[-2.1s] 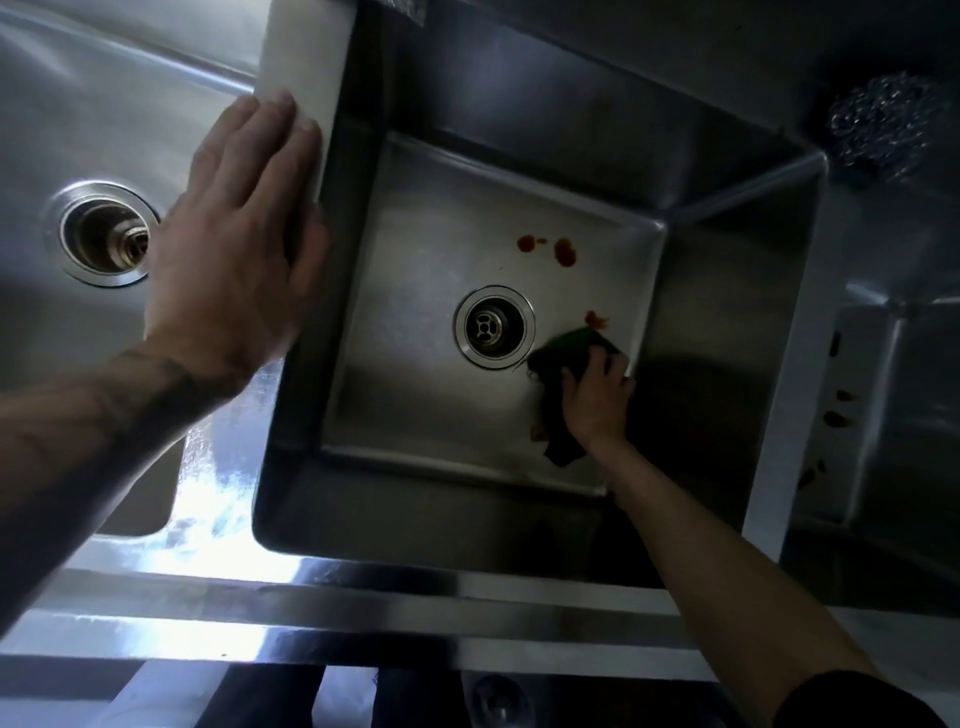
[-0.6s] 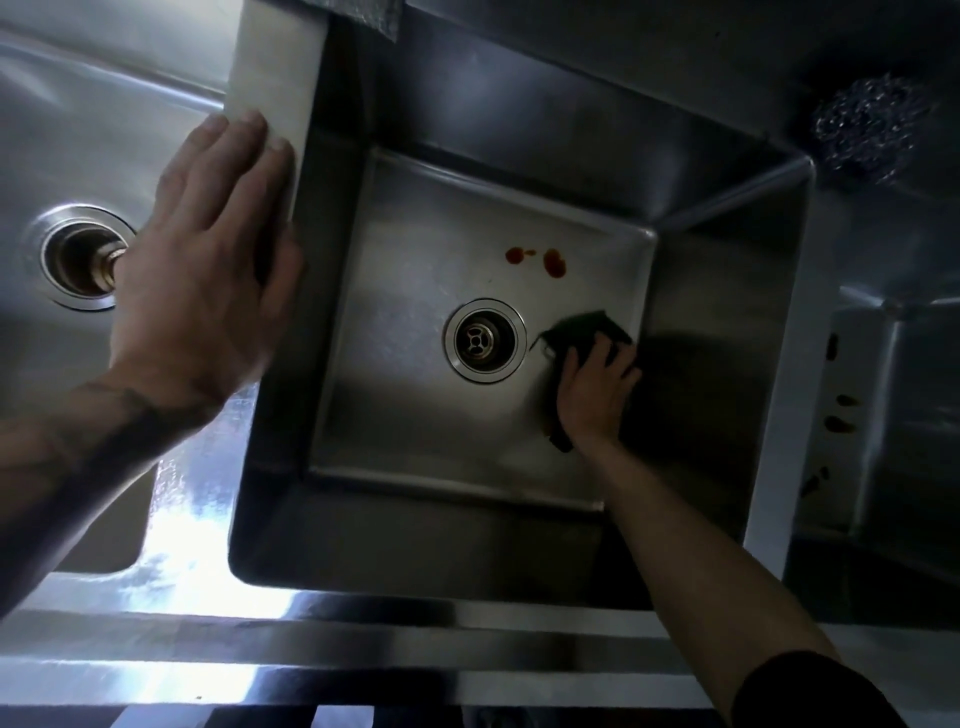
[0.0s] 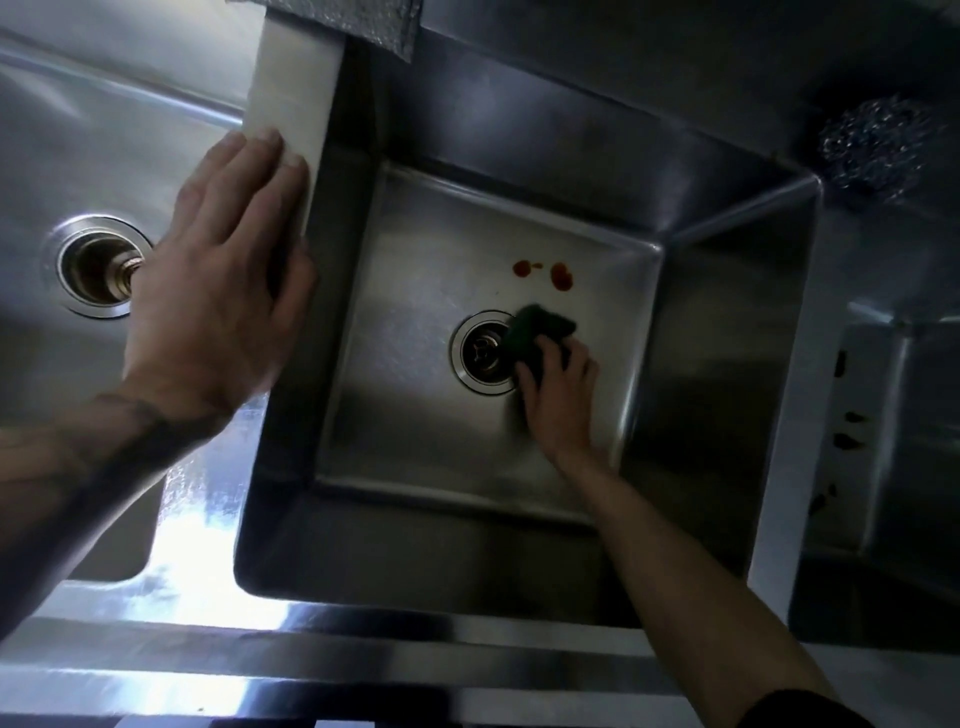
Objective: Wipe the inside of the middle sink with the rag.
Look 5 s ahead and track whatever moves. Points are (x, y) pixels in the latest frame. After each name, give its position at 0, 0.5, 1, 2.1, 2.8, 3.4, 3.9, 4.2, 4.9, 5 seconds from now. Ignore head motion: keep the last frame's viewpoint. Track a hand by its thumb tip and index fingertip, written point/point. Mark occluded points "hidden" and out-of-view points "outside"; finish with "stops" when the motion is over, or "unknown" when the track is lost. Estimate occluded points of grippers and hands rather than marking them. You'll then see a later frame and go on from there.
dark green rag: (531, 339) (573, 339) (593, 283) (542, 254) (515, 271) (527, 370) (547, 287) (469, 289) (491, 342) (485, 361)
right hand: (525, 366)/(541, 340) (573, 354)/(591, 335) (594, 287)/(621, 281) (542, 265)/(563, 251) (518, 293)/(528, 274) (518, 392)/(525, 368) (536, 296)/(565, 273) (466, 324)/(482, 295) (480, 385)/(498, 348) (482, 388)/(496, 356)

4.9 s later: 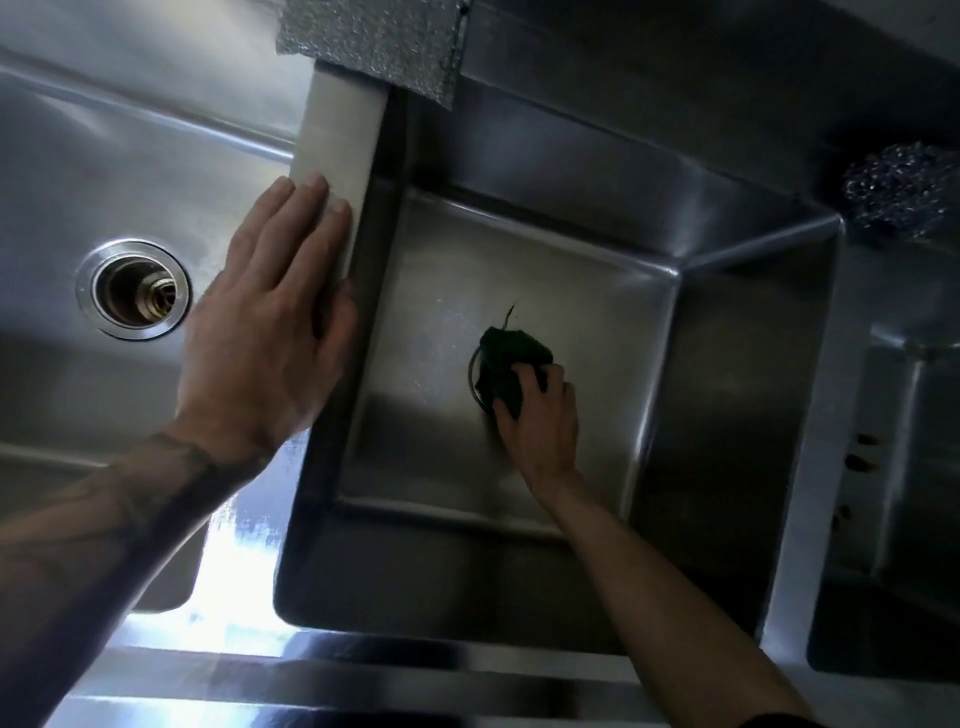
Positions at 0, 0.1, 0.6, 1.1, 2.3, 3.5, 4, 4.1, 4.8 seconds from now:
dark green rag: (510, 365) (505, 384) (511, 294) (411, 231) (403, 218) (391, 257) (387, 290) (388, 288) (371, 343)
left hand: (337, 270)/(329, 201) (336, 269)/(328, 200) (337, 272)/(327, 201) (338, 271)/(324, 199) (324, 271)/(326, 204) (318, 275)/(324, 203) (319, 273)/(324, 206) (317, 273)/(326, 206) (305, 273)/(324, 204)
right hand: (499, 407)/(517, 371) (502, 412)/(515, 379) (477, 312)/(537, 277) (382, 209)/(425, 201) (394, 172)/(406, 188) (371, 227)/(383, 219) (363, 278)/(376, 257) (369, 268)/(376, 251) (349, 321)/(367, 297)

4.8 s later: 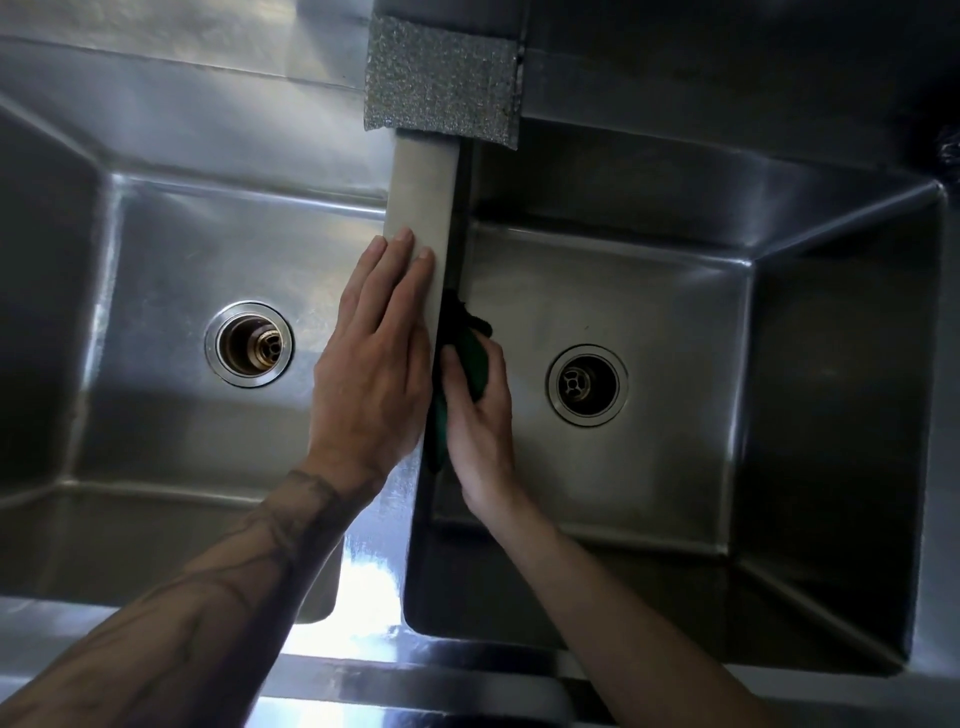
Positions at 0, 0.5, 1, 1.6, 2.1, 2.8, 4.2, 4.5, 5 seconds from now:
dark green rag: (461, 368) (457, 373) (450, 429) (450, 383) (471, 248) (454, 521) (504, 560) (506, 564) (538, 559)
left hand: (404, 312)/(415, 250) (401, 315)/(415, 252) (400, 316)/(416, 250) (402, 319)/(413, 250) (404, 321)/(415, 251) (395, 465)/(394, 404) (413, 589)/(374, 522) stops
right hand: (441, 350)/(451, 326) (443, 356)/(455, 343) (433, 415)/(442, 393) (436, 351)/(437, 363) (457, 211)/(466, 205) (433, 494)/(426, 471) (471, 566)/(462, 539) (491, 582)/(478, 561) (524, 573)/(520, 545)

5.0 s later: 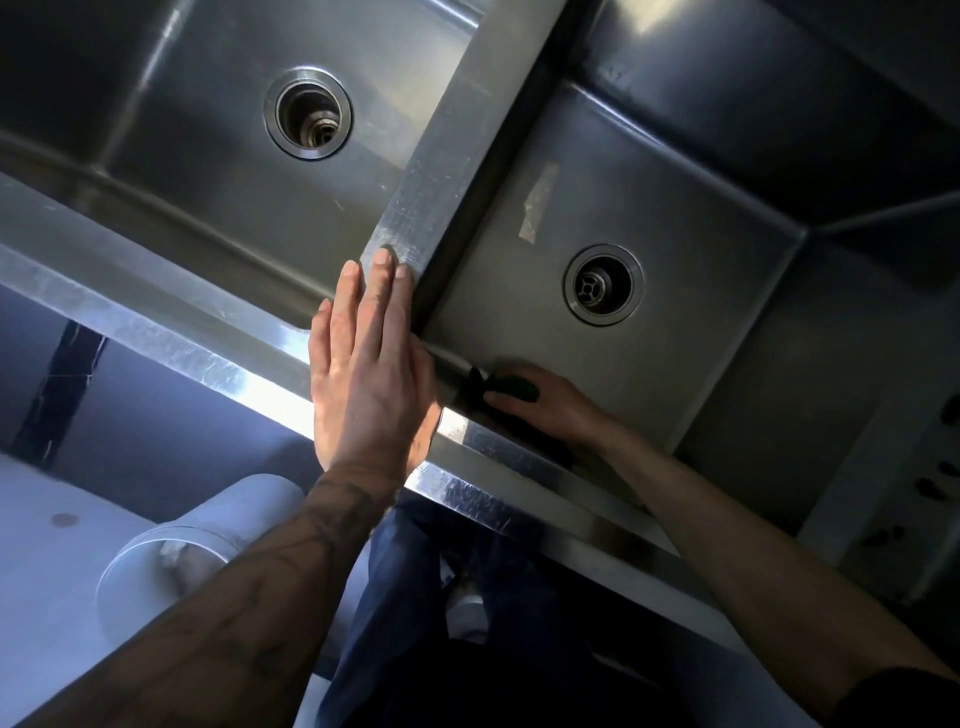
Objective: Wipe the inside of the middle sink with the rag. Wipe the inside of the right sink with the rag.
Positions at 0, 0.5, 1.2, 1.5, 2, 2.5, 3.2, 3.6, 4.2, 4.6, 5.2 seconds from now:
dark green rag: (502, 396) (536, 413) (537, 411) (538, 413) (564, 427) (595, 447) (611, 456) (460, 394) (646, 476) (576, 430) (718, 403)
left hand: (400, 332)/(388, 264) (402, 333)/(387, 265) (404, 341)/(387, 265) (407, 342)/(387, 266) (409, 339)/(387, 265) (408, 340)/(387, 267) (409, 340)/(388, 267) (408, 336)/(387, 266) (407, 336)/(386, 267) (422, 338)/(398, 273) (742, 412)/(698, 384)
right hand: (486, 399)/(490, 383) (521, 421)/(522, 406) (517, 408)/(516, 396) (522, 419)/(519, 402) (547, 434)/(549, 421) (580, 459)/(576, 443) (585, 439)/(600, 435) (417, 331)/(412, 344) (631, 459)/(628, 470) (566, 441)/(562, 419) (804, 389)/(741, 376)

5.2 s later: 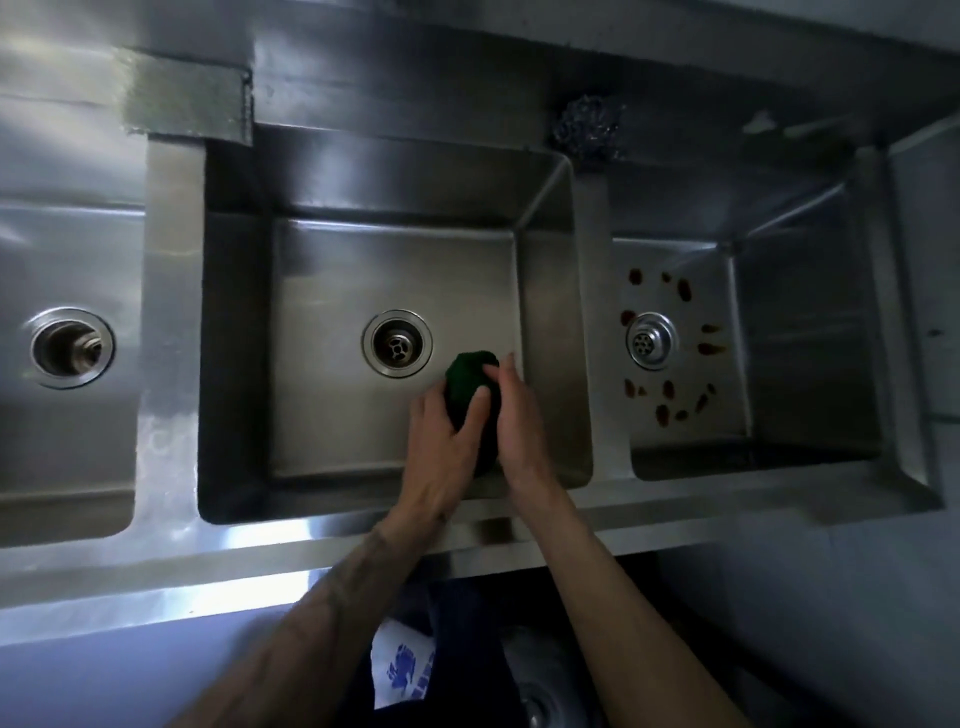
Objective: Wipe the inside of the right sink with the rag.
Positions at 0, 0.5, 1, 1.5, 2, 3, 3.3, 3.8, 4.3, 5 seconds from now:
dark green rag: (471, 393) (525, 404) (546, 401) (537, 382) (540, 368) (541, 287) (548, 266) (539, 249) (550, 209) (524, 228)
left hand: (486, 391)/(464, 385) (536, 404)/(498, 390) (561, 399)/(548, 399) (558, 376)/(532, 385) (547, 365)/(527, 359) (557, 310)/(537, 297) (557, 294)/(537, 279) (553, 262)/(534, 252) (559, 218)/(547, 222) (534, 231)/(509, 221)
right hand: (506, 355)/(468, 368) (628, 363)/(632, 355) (623, 363)/(617, 360) (621, 366)/(616, 364) (622, 364)/(611, 367) (621, 367)/(608, 376) stops

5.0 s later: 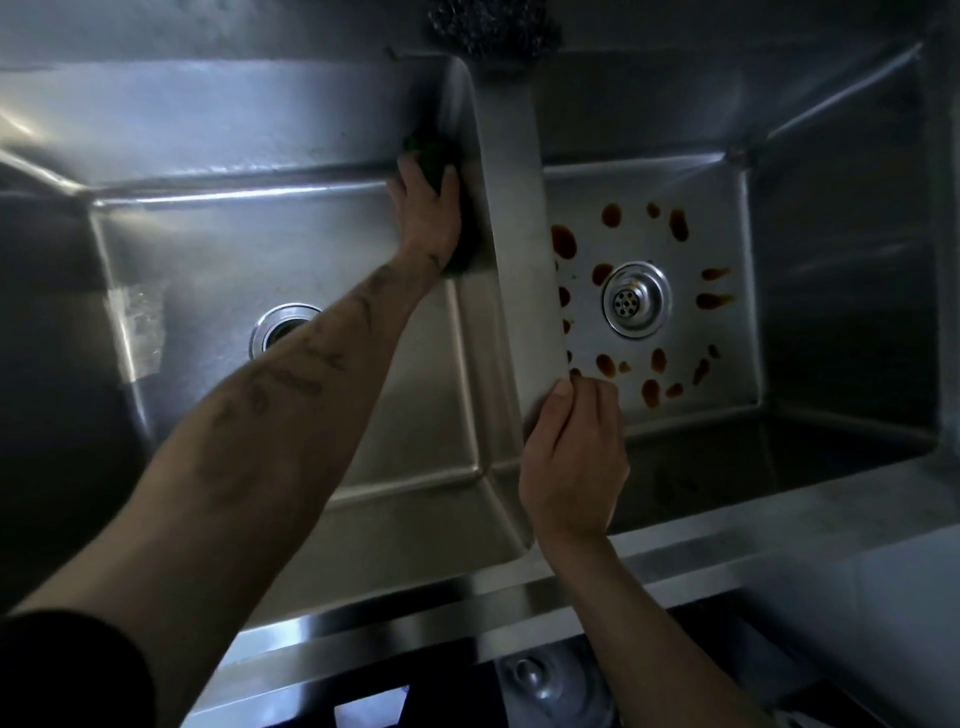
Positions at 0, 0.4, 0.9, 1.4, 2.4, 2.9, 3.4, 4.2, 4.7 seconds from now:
dark green rag: (438, 173) (459, 337) (481, 436) (453, 164) (527, 406) (747, 278) (583, 226) (562, 214) (549, 209)
left hand: (450, 177)/(419, 163) (475, 361)/(451, 341) (498, 448)/(486, 429) (469, 165)/(450, 154) (567, 428)/(515, 386) (760, 272)/(737, 239) (566, 231)/(534, 184) (551, 232)/(527, 187) (551, 232)/(528, 185)
right hand: (570, 386)/(553, 395) (566, 387)/(555, 394) (568, 385)/(555, 394) (568, 387)/(556, 395) (637, 401)/(626, 371) (703, 318)/(739, 244) (583, 218)/(592, 172) (554, 214)/(572, 191) (531, 214)/(550, 189)

